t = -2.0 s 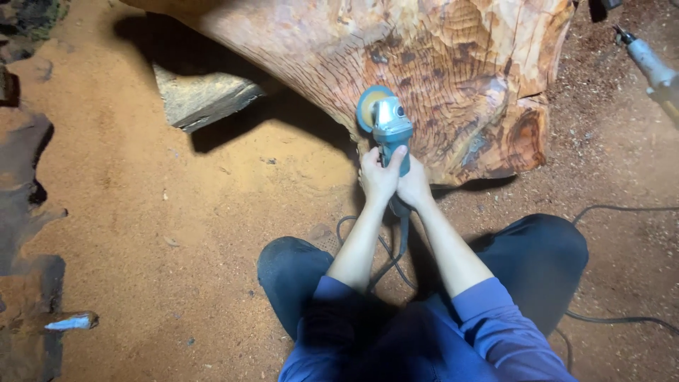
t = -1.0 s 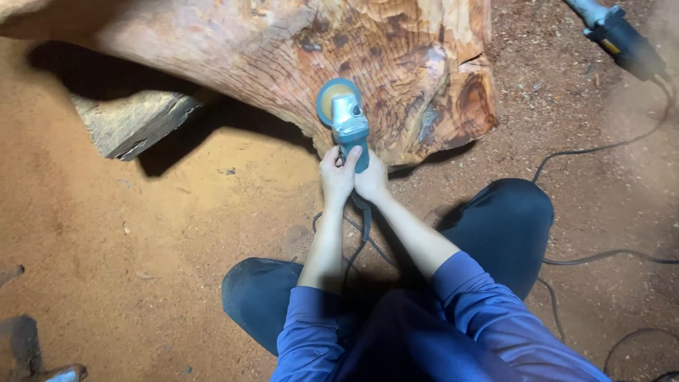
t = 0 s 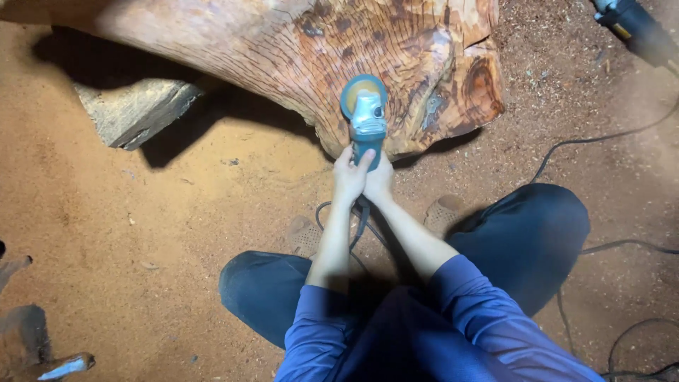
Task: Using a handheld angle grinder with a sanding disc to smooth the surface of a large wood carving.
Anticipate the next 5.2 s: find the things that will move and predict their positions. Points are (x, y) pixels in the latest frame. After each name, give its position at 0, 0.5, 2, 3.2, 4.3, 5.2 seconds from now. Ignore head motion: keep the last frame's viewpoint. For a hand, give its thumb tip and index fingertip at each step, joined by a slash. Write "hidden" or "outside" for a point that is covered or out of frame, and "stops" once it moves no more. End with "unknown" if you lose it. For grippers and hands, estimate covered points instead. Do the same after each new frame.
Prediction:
teal angle grinder with sanding disc: (367, 136) (376, 134) (355, 138) (348, 135) (350, 140) (352, 147)
left hand: (376, 148)/(366, 146) (382, 147)/(374, 142) (367, 150)/(350, 150) (361, 142)/(356, 145) (353, 151)/(354, 157) (368, 155)/(359, 160)
right hand: (358, 153)/(364, 150) (359, 152)/(363, 153) (347, 146)/(346, 155) (347, 155)/(358, 154) (352, 175)/(369, 156) (348, 178)/(361, 165)

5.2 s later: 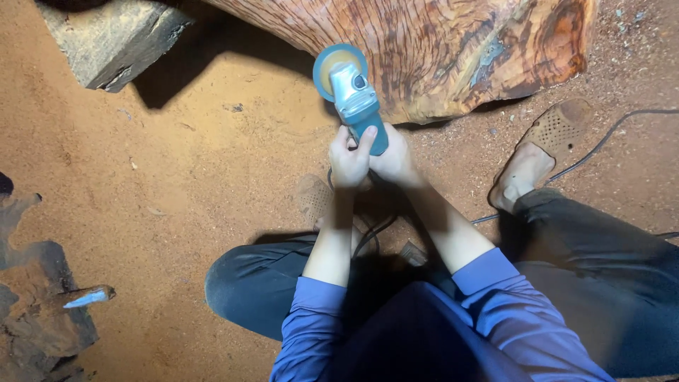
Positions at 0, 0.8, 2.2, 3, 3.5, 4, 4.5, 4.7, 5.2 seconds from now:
teal angle grinder with sanding disc: (361, 115) (359, 113) (328, 72) (301, 97) (138, 133) (168, 124) (280, 113) (336, 121) (351, 84)
left hand: (379, 126)/(368, 131) (367, 124)/(370, 115) (340, 89)/(338, 83) (354, 122)/(335, 89) (184, 145)/(177, 125) (210, 138)/(208, 120) (319, 125)/(316, 113) (344, 136)/(353, 138) (354, 95)/(354, 109)
right hand: (355, 152)/(371, 134) (371, 146)/(394, 127) (339, 121)/(359, 100) (328, 162)/(321, 99) (305, 369)/(306, 365) (288, 356)/(279, 350) (318, 167)/(318, 117) (352, 170)/(365, 135) (361, 133)/(378, 101)

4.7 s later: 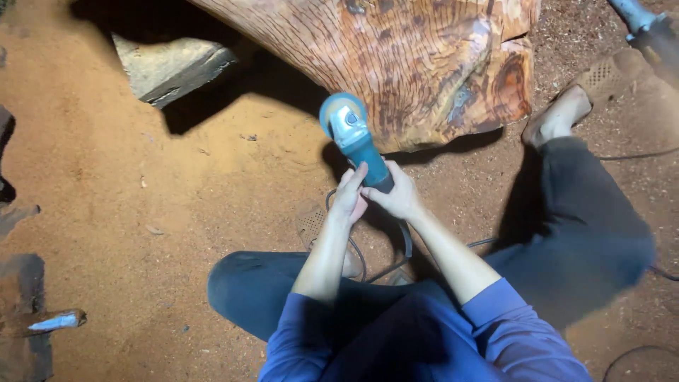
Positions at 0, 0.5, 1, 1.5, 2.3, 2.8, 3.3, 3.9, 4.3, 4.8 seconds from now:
teal angle grinder with sanding disc: (358, 147) (373, 121) (381, 111) (381, 102) (370, 106) (387, 125) (397, 118) (384, 125) (384, 136) (383, 145)
left hand: (369, 155)/(373, 161) (377, 127)/(375, 138) (384, 118)/(386, 128) (386, 111)/(388, 122) (376, 116)/(377, 125) (394, 135)/(392, 143) (405, 127)/(401, 127) (396, 136)/(390, 138) (395, 148)/(388, 146) (396, 154)/(385, 147)
right hand: (363, 192)/(375, 165) (374, 162)/(389, 139) (386, 148)/(399, 125) (389, 143)/(403, 122) (377, 146)/(392, 124) (388, 164)/(402, 148) (391, 152)/(403, 150) (381, 159)/(390, 156) (365, 178)/(384, 167) (366, 182)/(383, 168)

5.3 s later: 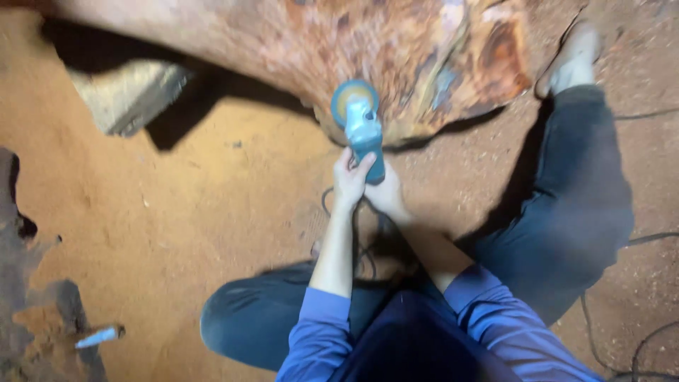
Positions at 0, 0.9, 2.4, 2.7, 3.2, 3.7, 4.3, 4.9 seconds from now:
teal angle grinder with sanding disc: (366, 143) (353, 126) (395, 52) (404, 49) (411, 52) (443, 22) (422, 4) (384, 22)
left hand: (374, 156)/(365, 144) (364, 143)/(357, 137) (406, 72)/(395, 55) (421, 69)/(408, 46) (424, 73)/(414, 49) (450, 47)/(431, 11) (434, 30)/(421, 19) (394, 46)/(389, 45)
right hand: (351, 183)/(368, 163) (347, 176)/(361, 157) (374, 96)/(386, 88) (379, 92)/(390, 82) (376, 91)/(383, 82) (391, 76)/(400, 70) (395, 82)/(407, 66) (368, 93)/(389, 70)

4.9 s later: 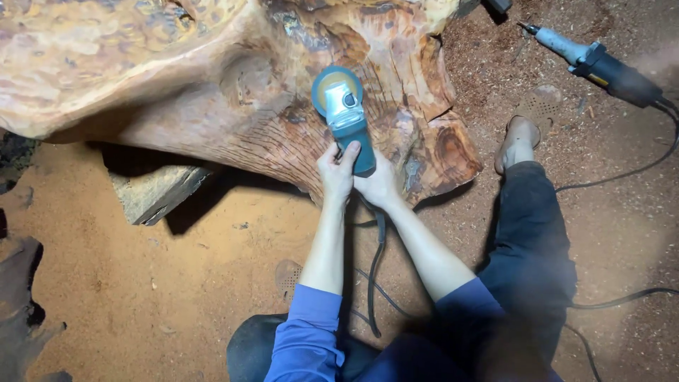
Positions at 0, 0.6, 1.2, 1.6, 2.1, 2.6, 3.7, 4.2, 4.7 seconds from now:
teal angle grinder with sanding disc: (349, 128) (359, 129) (347, 119) (354, 113) (352, 112) (349, 115) (347, 110) (359, 110) (355, 122)
left hand: (358, 143)/(355, 143) (362, 141)/(358, 130) (350, 132)/(352, 131) (357, 126)/(356, 125) (357, 126)/(356, 122) (350, 126)/(352, 127) (351, 122)/(354, 128) (364, 124)/(363, 125) (362, 134)/(359, 133)
right hand: (343, 176)/(359, 158) (347, 171)/(363, 156) (346, 167)/(362, 147) (348, 163)/(363, 147) (347, 162)/(362, 146) (344, 163)/(364, 144) (340, 166)/(366, 147) (350, 163)/(372, 146) (349, 171)/(371, 145)

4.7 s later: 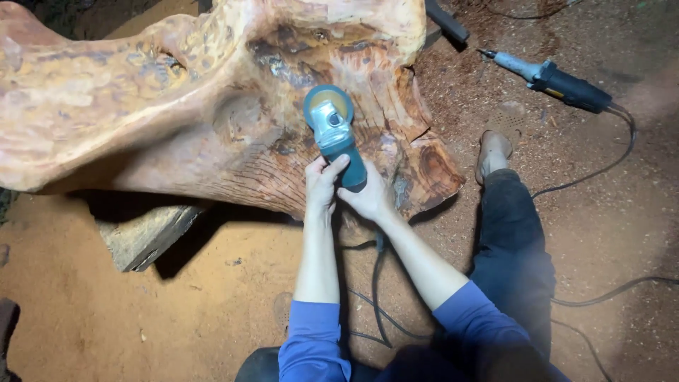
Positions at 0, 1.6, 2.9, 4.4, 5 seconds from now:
teal angle grinder with sanding disc: (338, 145) (324, 143) (350, 132) (350, 154) (356, 157)
left hand: (346, 155)/(343, 155) (352, 171)/(337, 165) (357, 156)/(359, 155) (351, 172)/(347, 161) (364, 174)/(357, 158)
right hand: (335, 192)/(354, 166) (507, 153)/(510, 141) (354, 193)/(375, 146) (339, 193)/(353, 175) (343, 191)/(355, 182)

